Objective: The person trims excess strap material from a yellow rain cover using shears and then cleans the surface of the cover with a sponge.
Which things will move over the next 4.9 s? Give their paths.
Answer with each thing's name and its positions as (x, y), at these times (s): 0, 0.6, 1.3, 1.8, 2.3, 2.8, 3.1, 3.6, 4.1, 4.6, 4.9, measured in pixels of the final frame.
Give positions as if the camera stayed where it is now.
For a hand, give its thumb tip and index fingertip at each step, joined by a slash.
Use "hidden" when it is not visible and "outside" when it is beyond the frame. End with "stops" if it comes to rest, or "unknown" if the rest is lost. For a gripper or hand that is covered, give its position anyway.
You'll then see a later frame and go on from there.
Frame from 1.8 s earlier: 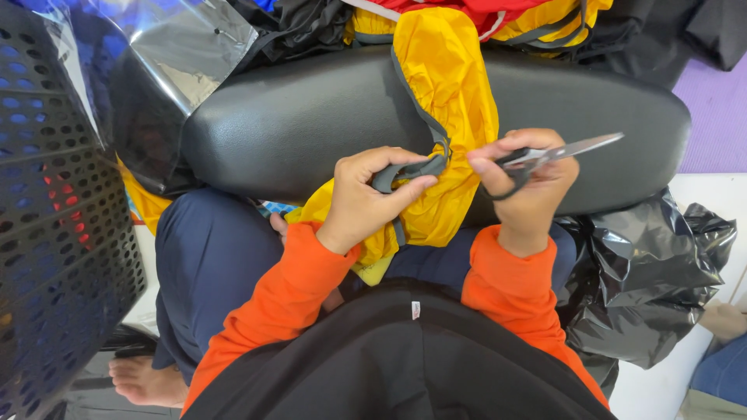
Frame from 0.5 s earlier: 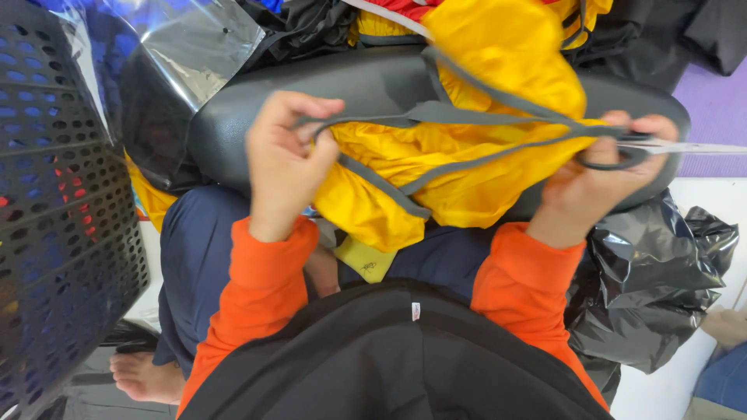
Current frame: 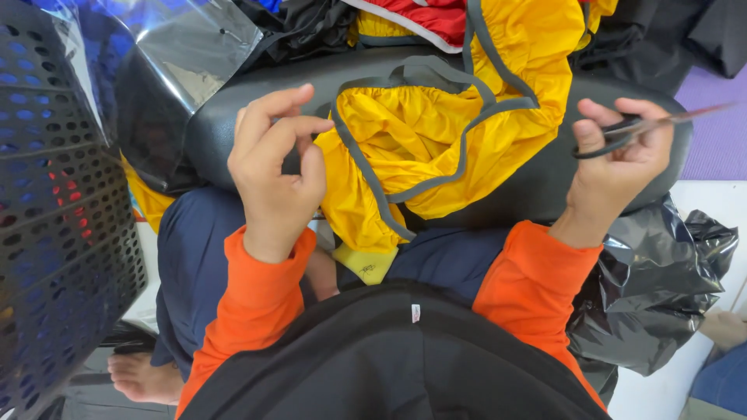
yellow rain cover with gray trim: (449, 146) (449, 145) (426, 185) (436, 246) (401, 254) (421, 209) (416, 207) (356, 203) (347, 155) (374, 169) (365, 165)
black-handled scissors: (648, 125) (457, 151) (514, 169) (536, 287) (453, 212) (578, 154) (560, 137) (555, 102) (485, 103) (533, 107) (548, 105)
left hand: (297, 136)/(327, 127) (359, 219)/(358, 201) (289, 194)/(273, 171) (315, 269)/(326, 218) (331, 237)/(354, 204) (316, 204)/(322, 195) (293, 182)/(306, 210) (171, 141)/(184, 137) (404, 227)/(413, 180) (380, 193)/(378, 192) (421, 199)/(398, 201)
right hand: (582, 115)/(624, 107) (439, 171)/(446, 143) (479, 191)/(489, 156) (486, 279)/(514, 249) (401, 233)/(418, 196) (547, 180)/(553, 161) (540, 162)/(542, 146) (497, 95)/(532, 84) (452, 117)/(489, 106) (493, 123)/(513, 110) (499, 126)/(520, 107)

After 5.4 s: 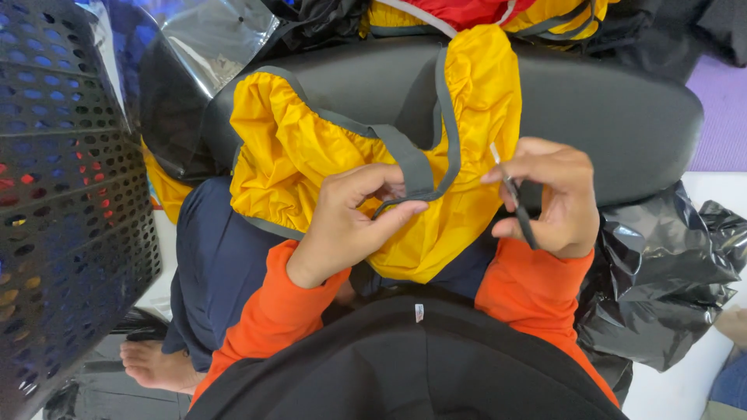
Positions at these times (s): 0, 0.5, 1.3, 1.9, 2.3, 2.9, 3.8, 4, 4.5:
yellow rain cover with gray trim: (379, 157) (389, 166) (386, 177) stops
black-handled scissors: (511, 189) (550, 167) (482, 184) (455, 188) (453, 187) (450, 188) (491, 213) (448, 190) (446, 187)
left hand: (427, 204)/(412, 196) (399, 194)/(414, 202) (396, 164)/(386, 209) (386, 167)/(379, 203) (386, 164)/(378, 200) (387, 167)/(377, 199) (376, 164)/(373, 193) (377, 165)/(370, 195) (373, 164)/(366, 192)
right hand: (482, 240)/(486, 185) (477, 196)/(504, 144) (445, 208)/(458, 148) (445, 190)/(449, 165) (446, 186)/(450, 165) (447, 192)/(450, 172) (461, 269)/(464, 198) (433, 213)/(450, 176) (437, 195)/(452, 172)

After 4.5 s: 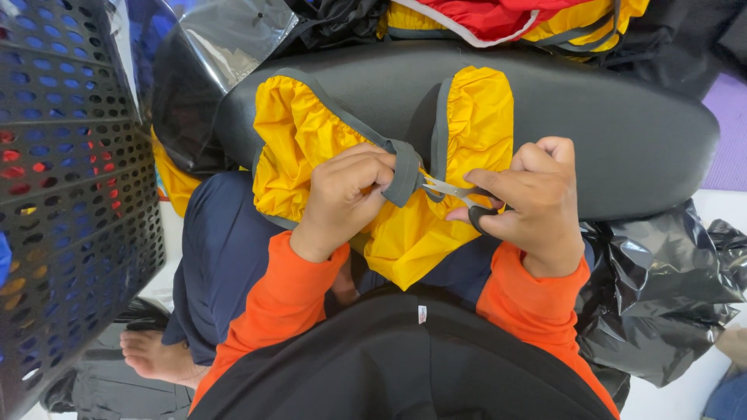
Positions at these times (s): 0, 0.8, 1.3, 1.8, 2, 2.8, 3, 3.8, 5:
yellow rain cover with gray trim: (399, 181) (393, 181) (393, 182) (394, 183) (394, 183) (398, 182) (398, 182) (396, 182) (432, 167)
black-handled scissors: (461, 194) (448, 199) (452, 199) (452, 200) (450, 202) (451, 203) (451, 205) (484, 192) (643, 131)
left hand: (389, 167)/(382, 196) (395, 181)/(383, 196) (398, 182)/(389, 196) (398, 185)/(389, 196) (396, 184)/(387, 198) (397, 183)/(387, 202) (408, 186)/(393, 206) (405, 182)/(393, 203) (441, 243)/(430, 234)
right hand: (451, 201)/(468, 179) (474, 191)/(460, 183) (472, 193)/(460, 187) (476, 197)/(462, 189) (469, 195)/(458, 190) (439, 223)/(456, 196) (439, 233)/(451, 200) (447, 214)/(465, 183) (586, 108)/(620, 121)

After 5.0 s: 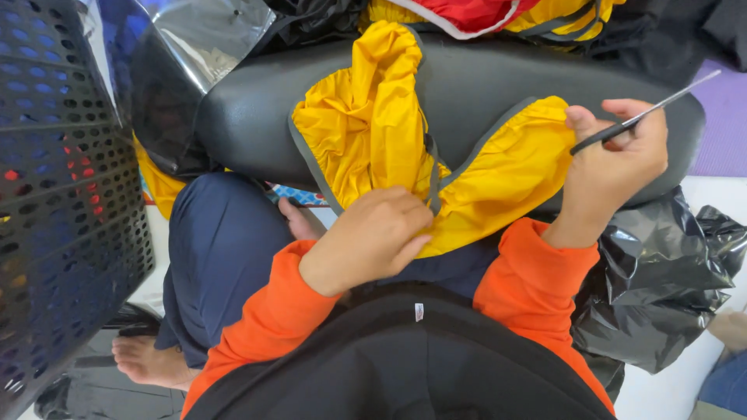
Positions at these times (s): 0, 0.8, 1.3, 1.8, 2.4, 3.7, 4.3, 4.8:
yellow rain cover with gray trim: (420, 163) (418, 160) (419, 161) (412, 156) (401, 166) (400, 168) (379, 158) (388, 165)
black-handled scissors: (630, 123) (533, 143) (538, 125) (548, 117) (515, 248) (522, 201) hidden hidden
left hand: (430, 240)/(419, 231) (464, 246)/(438, 130) (421, 167)/(432, 165) (427, 172)/(457, 147) (396, 159)/(395, 100) (396, 193)/(395, 187) (394, 192)/(397, 187) (376, 182)/(390, 187)
right hand: (573, 100)/(607, 112) (517, 180)/(515, 143) (529, 131)/(512, 136) (504, 129)/(540, 112) (522, 255)/(531, 260) (540, 224)/(533, 226) (423, 182)/(430, 195) (436, 219)/(458, 195)

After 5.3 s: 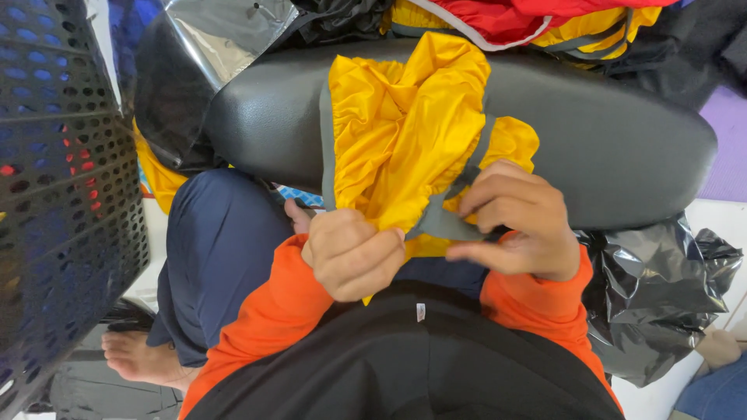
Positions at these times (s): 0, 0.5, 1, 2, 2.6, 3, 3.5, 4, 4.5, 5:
yellow rain cover with gray trim: (414, 157) (411, 145) (410, 161) (417, 177) (412, 161) (401, 154) (398, 156) (403, 150) stops
black-handled scissors: hidden (532, 209) hidden hidden (521, 216) (517, 215) (534, 234) (472, 224) (457, 213) (455, 212)
left hand: (391, 236)/(407, 252) (418, 248)/(402, 221) (419, 182)/(423, 163) (397, 222)/(413, 225) (391, 182)/(417, 198) (398, 183)/(406, 193) (413, 185)/(408, 191) (375, 180)/(398, 185) (392, 178)/(399, 190) (395, 186)/(400, 188)
right hand: (443, 254)/(484, 237) (414, 179)/(436, 125) (455, 167)/(442, 175) (470, 194)/(463, 219) (532, 211)/(524, 197) (538, 228)/(521, 206) (521, 263)/(529, 229) (464, 237)/(457, 211) (471, 229)/(467, 211) (477, 223)/(465, 210)

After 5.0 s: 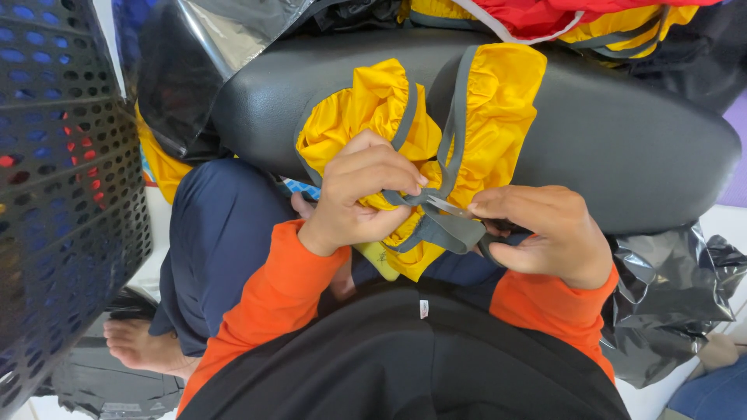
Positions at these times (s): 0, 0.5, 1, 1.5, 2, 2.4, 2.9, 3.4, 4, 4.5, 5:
black-handled scissors: (469, 216) (470, 214) (470, 213) (471, 210) (472, 212) (472, 212) (473, 210) (488, 210) (474, 185) (450, 304) (480, 224)
left hand: (411, 190)/(417, 193) (424, 188)/(422, 194) (425, 180)/(429, 194) (421, 184)/(426, 194) (412, 185)/(426, 195) (411, 186)/(425, 193) (417, 186)/(429, 195) (412, 182)/(426, 192) (432, 188)/(437, 206) (398, 182)/(410, 186) (425, 176)/(422, 188)
right hand: (491, 228)/(480, 215) (489, 227)/(477, 212) (478, 230)/(480, 213) (501, 221)/(483, 207) (490, 228)/(484, 210) (504, 224)/(483, 207) (496, 226)/(482, 208) (488, 222)/(491, 198) (440, 201)/(463, 177) (456, 333)/(446, 303) (470, 277)/(487, 221)

